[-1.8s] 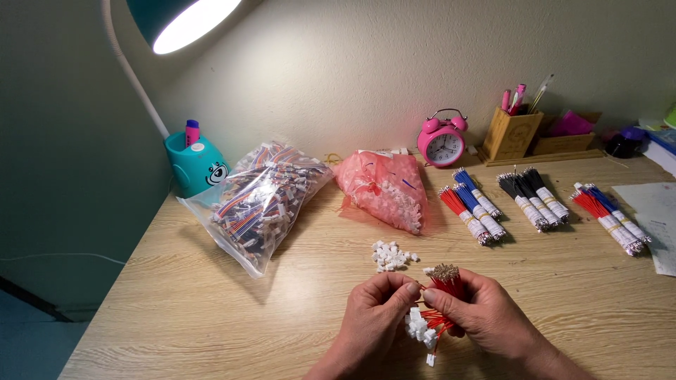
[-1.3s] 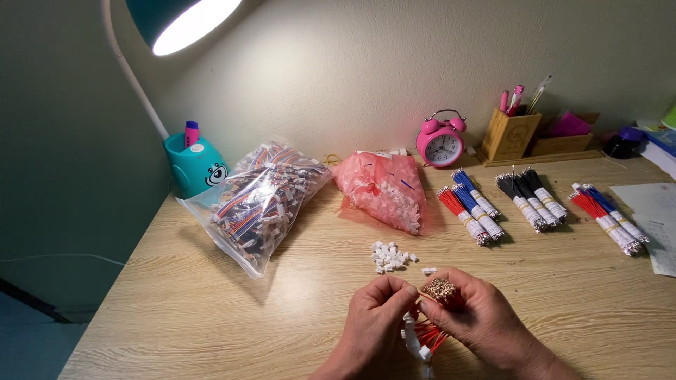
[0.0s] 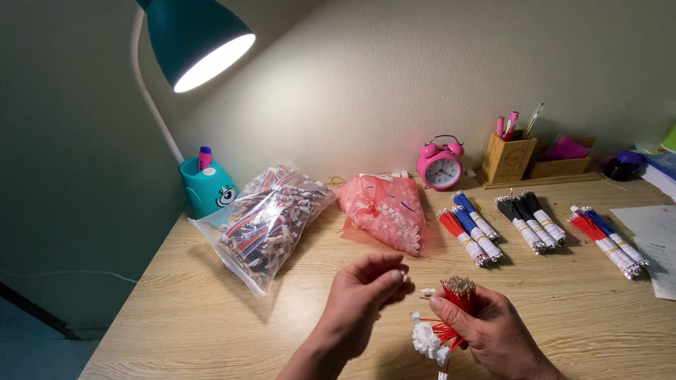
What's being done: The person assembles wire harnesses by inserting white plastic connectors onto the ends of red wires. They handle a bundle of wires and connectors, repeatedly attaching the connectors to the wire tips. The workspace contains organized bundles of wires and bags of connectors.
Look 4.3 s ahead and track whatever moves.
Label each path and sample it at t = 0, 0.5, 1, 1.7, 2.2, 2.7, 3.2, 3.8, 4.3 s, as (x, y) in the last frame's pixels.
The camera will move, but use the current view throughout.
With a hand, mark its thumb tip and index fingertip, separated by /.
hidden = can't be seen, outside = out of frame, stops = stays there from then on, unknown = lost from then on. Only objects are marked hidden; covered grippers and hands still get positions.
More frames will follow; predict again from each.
bundle of red wires with white connectors: (449, 317) (441, 334) (437, 333) (435, 335) (435, 336) (434, 339) (434, 338) (434, 338) (429, 342)
small white connector: (405, 277) (402, 309) (405, 309) (407, 312) (408, 314) (410, 318) stops
left hand: (400, 276)/(401, 260) (405, 318)/(400, 292) (400, 308)/(400, 293) (407, 317)/(400, 292) (407, 320)/(400, 294) (410, 324)/(403, 298) (409, 324)/(403, 300) (408, 320)/(403, 305) (410, 324)/(403, 307)
right hand: (434, 304)/(432, 302) (427, 320)/(429, 325) (425, 319)/(430, 329) (427, 320)/(431, 328) (426, 320)/(440, 335) (427, 323)/(443, 337) (426, 324)/(439, 336) (426, 322)/(438, 337) (423, 325)/(431, 336)

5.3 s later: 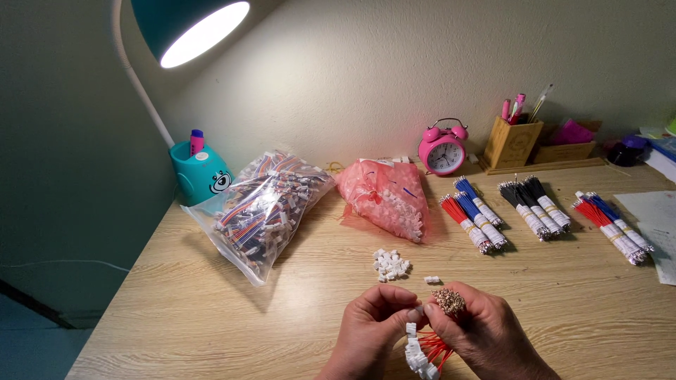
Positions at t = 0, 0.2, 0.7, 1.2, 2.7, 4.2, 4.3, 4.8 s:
bundle of red wires with white connectors: (438, 328) (439, 326) (441, 323) (440, 321) (452, 332) stops
small white connector: (429, 280) (429, 280) (429, 280) (429, 280) (413, 308) (413, 305) (413, 306) (417, 309)
left hand: (419, 314)/(410, 302) (415, 307)/(408, 290) (411, 296)/(417, 295) (415, 303)/(413, 312) (418, 315)/(413, 300) (413, 308)/(407, 299) stops
right hand: (430, 310)/(437, 323) (429, 307)/(429, 317) (428, 314)/(438, 324) (427, 312)/(425, 316) (435, 326)/(443, 332) (434, 318)/(448, 329) (433, 319)/(451, 330) (433, 318)/(455, 331)

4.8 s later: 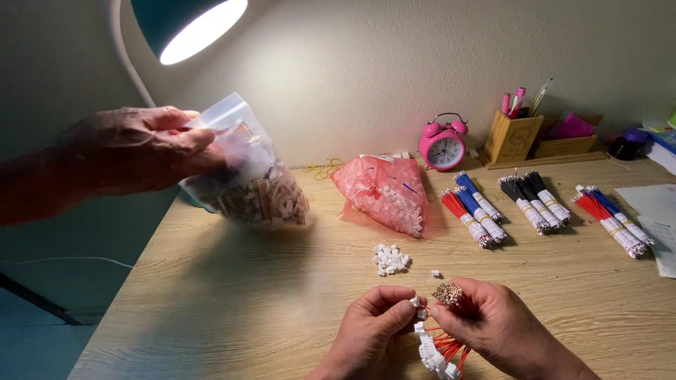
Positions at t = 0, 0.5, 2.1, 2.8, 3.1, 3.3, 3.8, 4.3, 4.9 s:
small white connector: (415, 302) (416, 303) (499, 333) (420, 306) (418, 303) (417, 302) (416, 303) (420, 306) (422, 310)
left hand: (411, 306)/(410, 295) (414, 306)/(412, 296) (500, 337)/(500, 330) (420, 311)/(418, 300) (417, 307)/(415, 298) (412, 304)/(414, 295) (410, 306)/(414, 296) (415, 308)/(418, 301) (418, 310)/(418, 302)

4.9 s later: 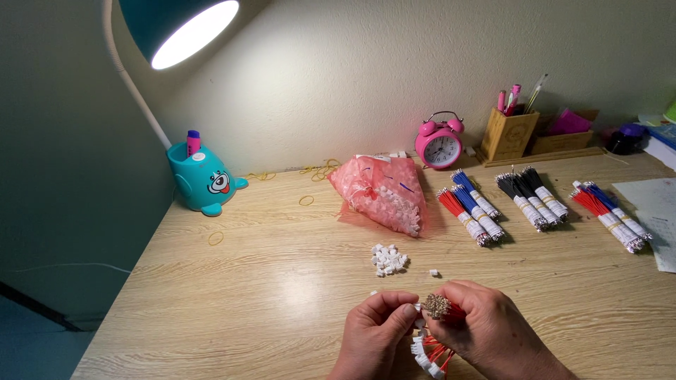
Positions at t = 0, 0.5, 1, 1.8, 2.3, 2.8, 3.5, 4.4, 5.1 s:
bundle of red wires with white connectors: (436, 330) (435, 329) (439, 318) (431, 321) (435, 314) (436, 313) (434, 318) stops
left hand: (414, 307)/(415, 299) (412, 305)/(413, 297) (414, 303)/(415, 297) (417, 304)/(417, 303) (415, 301)/(417, 299) (411, 299)/(412, 298) (387, 280)/(391, 280) (397, 290)/(401, 290) (397, 291)/(403, 287)
right hand: (427, 315)/(437, 321) (427, 313)/(436, 320) (427, 310)/(425, 309) (425, 320)/(414, 310) (426, 309)/(418, 306) (424, 302)/(418, 303) (422, 312)/(422, 311) (422, 310)/(420, 309) (423, 308)/(428, 320)

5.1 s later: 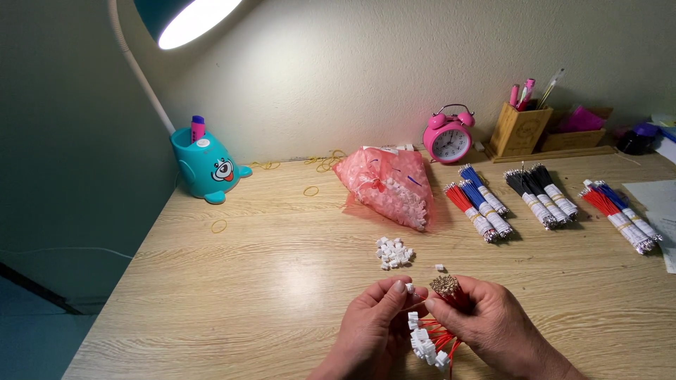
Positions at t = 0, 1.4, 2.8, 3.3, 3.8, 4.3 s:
bundle of red wires with white connectors: (441, 316) (445, 320) (445, 319) (444, 317) (409, 248) (395, 231)
small white connector: (409, 287) (416, 296) (416, 298) (416, 293) (388, 239) (379, 218)
left hand: (403, 285)/(408, 281) (409, 293)/(415, 288) (409, 296)/(415, 289) (411, 293)/(413, 287) (382, 239)/(385, 238) (375, 217)/(378, 215)
right hand: (428, 303)/(433, 315) (433, 307)/(449, 320) (431, 305)/(453, 320) (434, 304)/(457, 318) (398, 238)/(406, 244) (387, 219)/(395, 229)

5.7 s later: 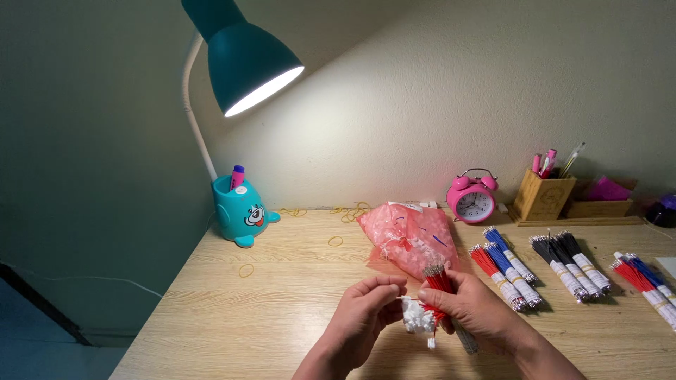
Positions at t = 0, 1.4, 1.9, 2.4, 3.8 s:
bundle of red wires with white connectors: (435, 301) (464, 334) (468, 329) (458, 324) (426, 290)
left hand: (400, 288)/(404, 285) (403, 289)/(405, 283) (399, 303)/(404, 293) (399, 294)/(400, 287) (404, 279)/(403, 267)
right hand: (418, 292)/(422, 292) (444, 324)/(442, 320) (451, 321)/(451, 315) (442, 318)/(445, 319) (414, 281)/(412, 281)

